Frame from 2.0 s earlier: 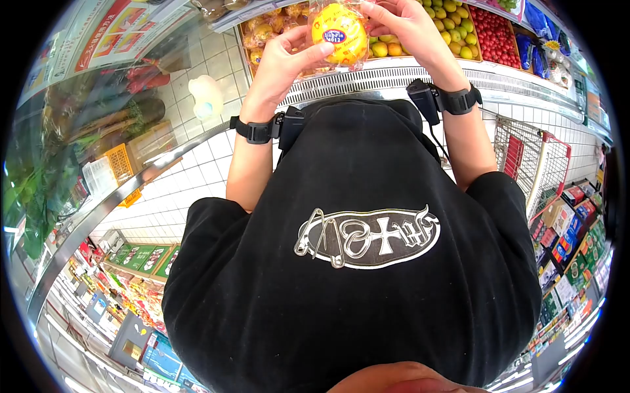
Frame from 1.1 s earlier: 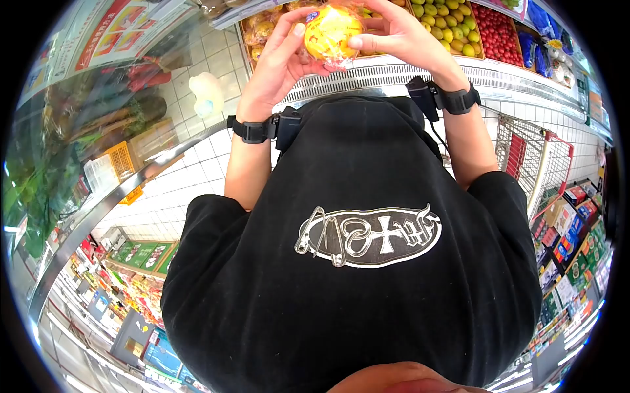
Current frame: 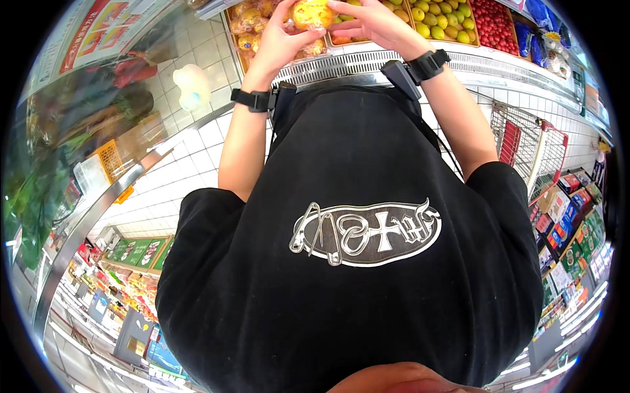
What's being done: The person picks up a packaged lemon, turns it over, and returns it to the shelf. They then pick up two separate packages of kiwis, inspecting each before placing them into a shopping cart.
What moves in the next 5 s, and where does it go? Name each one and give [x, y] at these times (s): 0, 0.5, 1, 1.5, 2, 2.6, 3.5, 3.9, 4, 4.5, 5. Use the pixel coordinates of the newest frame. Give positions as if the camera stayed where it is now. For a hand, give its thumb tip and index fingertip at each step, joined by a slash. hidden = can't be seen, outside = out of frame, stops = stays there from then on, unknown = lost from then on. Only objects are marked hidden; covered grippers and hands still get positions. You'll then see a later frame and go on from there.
plastic-wrapped lemon: [313, 13] [322, 17] [301, 17] [297, 12] [294, 8] hidden hidden hidden hidden hidden hidden
plastic-wrapped lemon: hidden hidden hidden hidden hidden hidden hidden [244, 10] [250, 9] [261, 10] [266, 14]
left hand: [322, 31]/outside [328, 31]/[321, 3] [307, 21]/[297, 5] [294, 7]/[287, 3] [268, 10]/[265, 5] [245, 41]/[232, 42] [241, 26]/[241, 25] [244, 27]/[244, 23] [241, 24]/[241, 17] [249, 18]/[264, 15] [267, 24]/[263, 16]
right hand: [334, 1]/outside [319, 11]/[333, 5] [297, 9]/[298, 11] [291, 1]/outside [300, 7]/outside [270, 9]/[279, 0] [242, 21]/[249, 10] [233, 13]/outside [241, 11]/outside [265, 4]/[259, 9] [271, 15]/[271, 3]

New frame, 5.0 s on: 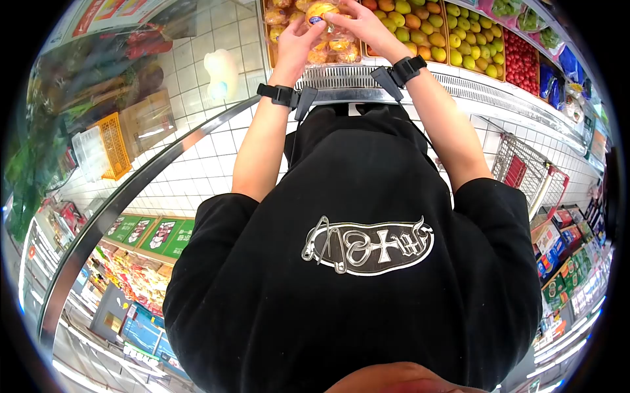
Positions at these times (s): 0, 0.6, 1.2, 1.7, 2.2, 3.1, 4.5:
plastic-wrapped lemon: [321, 14] [323, 20] [314, 19] [309, 22] [297, 20] [294, 35] hidden
left hand: [322, 24]/[315, 14] [321, 29]/[312, 19] [318, 29]/[309, 14] [315, 28]/[308, 20] [300, 14]/[294, 15] [286, 14]/[277, 12] outside
right hand: [330, 17]/[329, 2] [331, 26]/[331, 9] [330, 19]/[333, 1] [336, 18]/[337, 5] [400, 32]/[399, 26] [421, 30]/[417, 25] outside

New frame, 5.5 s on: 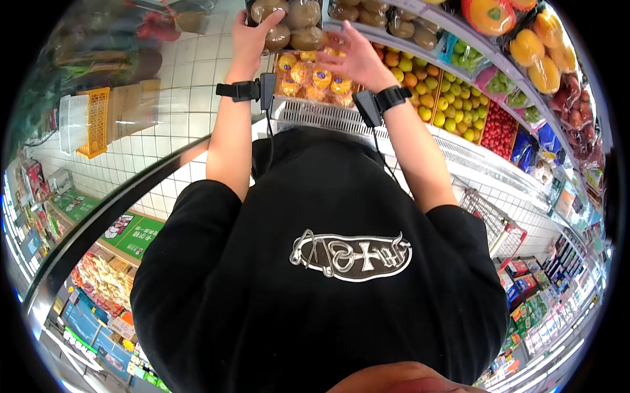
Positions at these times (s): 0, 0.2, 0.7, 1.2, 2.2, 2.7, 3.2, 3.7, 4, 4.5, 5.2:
wrapped tray of kiwis: [285, 22] [304, 35] [387, 76] [464, 122] [459, 142] [441, 135] [432, 139] [430, 151] [427, 151] [427, 149] [437, 158]
left hand: [281, 14]/[266, 8] [299, 28]/[283, 17] [388, 85]/[379, 60] [473, 151]/[466, 106] [469, 169]/[461, 125] [425, 129]/[434, 108] [424, 156]/[425, 119] [428, 192]/[426, 138] [409, 181]/[414, 135] [389, 161]/[411, 138] [430, 195]/[430, 131]
right hand: [344, 27]/[329, 32] [334, 32]/[328, 25] [405, 83]/[405, 69] [488, 142]/[489, 116] [500, 164]/[492, 136] [482, 183]/[480, 140] [473, 186]/[467, 141] [486, 177]/[470, 151] [485, 173]/[462, 151] [479, 187]/[466, 153] [481, 221]/[491, 159]

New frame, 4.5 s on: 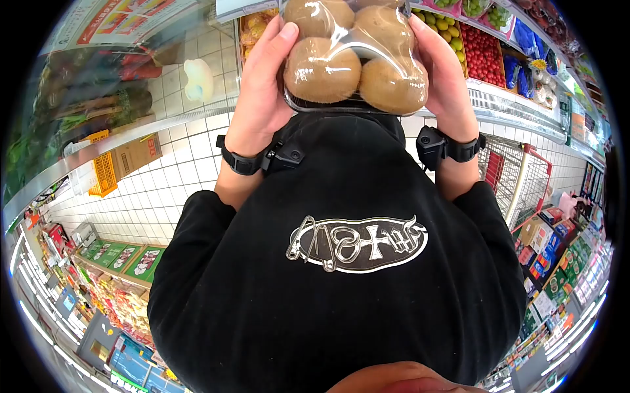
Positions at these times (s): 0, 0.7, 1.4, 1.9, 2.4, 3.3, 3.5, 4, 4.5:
wrapped tray of kiwis: [352, 31] [371, 36] [384, 43] [387, 37] [392, 34] [404, 61] [417, 61] [442, 83] [434, 80]
left hand: [276, 23]/[311, 14] [321, 21]/outside [364, 67]/outside [392, 89]/outside [369, 105]/[330, 2] [375, 134]/[349, 38] [382, 135]/[357, 29] [371, 133]/[372, 48] [366, 130]/[365, 49]
right hand: [414, 27]/[388, 12] [434, 49]/[415, 4] [445, 82]/[418, 11] [419, 113]/[429, 3] [430, 116]/[474, 10] [444, 94]/[454, 38] [456, 101]/[463, 36] [519, 140]/[495, 35] [498, 141]/[494, 42]

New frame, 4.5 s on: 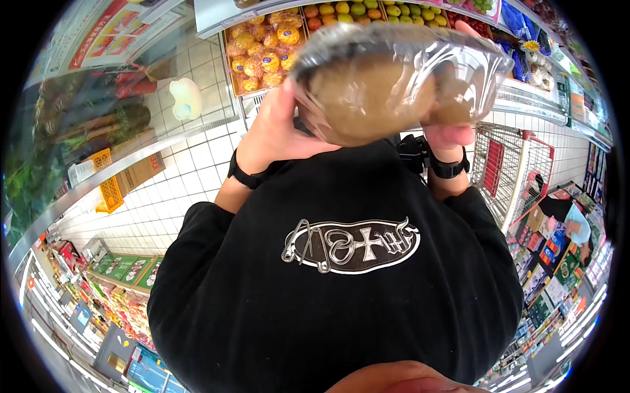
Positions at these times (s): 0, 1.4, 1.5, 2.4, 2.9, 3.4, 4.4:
wrapped tray of kiwis: [396, 84] [324, 64] [329, 65] [337, 43] [318, 23] [353, 21] [283, 18]
left hand: [339, 140]/[315, 64] [203, 62]/[275, 37] [208, 57]/[277, 38] [248, 51]/[301, 35] [321, 34]/outside [304, 29]/outside [268, 52]/[265, 13]
right hand: [465, 147]/[465, 28] [402, 80]/outside [399, 66]/outside [414, 30]/outside [366, 14]/outside [406, 11]/outside [324, 27]/outside

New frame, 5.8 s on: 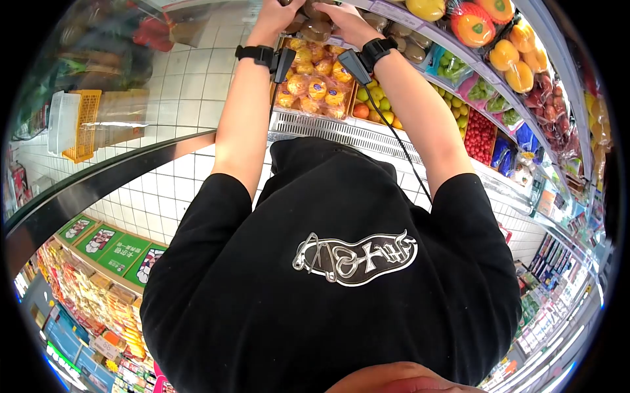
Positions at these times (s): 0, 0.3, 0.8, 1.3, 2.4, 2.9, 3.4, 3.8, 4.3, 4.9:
wrapped tray of kiwis: [313, 20] [310, 14] [311, 22] [308, 27] [309, 24] [308, 21] [307, 19] [303, 12] stops
metal shopping cart with red trim: [491, 263] [491, 263] [491, 263] [491, 263] [491, 263] [491, 263] [491, 263] [491, 263] [491, 263] [494, 249]
left hand: outside outside outside outside [306, 2]/outside [311, 8]/outside [312, 18]/outside [329, 38]/[321, 26] [356, 29]/[334, 10] [362, 32]/[333, 11]
right hand: [317, 5]/[315, 9] [316, 1]/[312, 5] [316, 4]/[317, 12] [312, 2]/[311, 10] [319, 7]/[320, 9] [316, 8]/[317, 11] [330, 14]/[328, 6] [385, 58]/[386, 49] [453, 175]/[453, 168] [478, 255]/[482, 258]

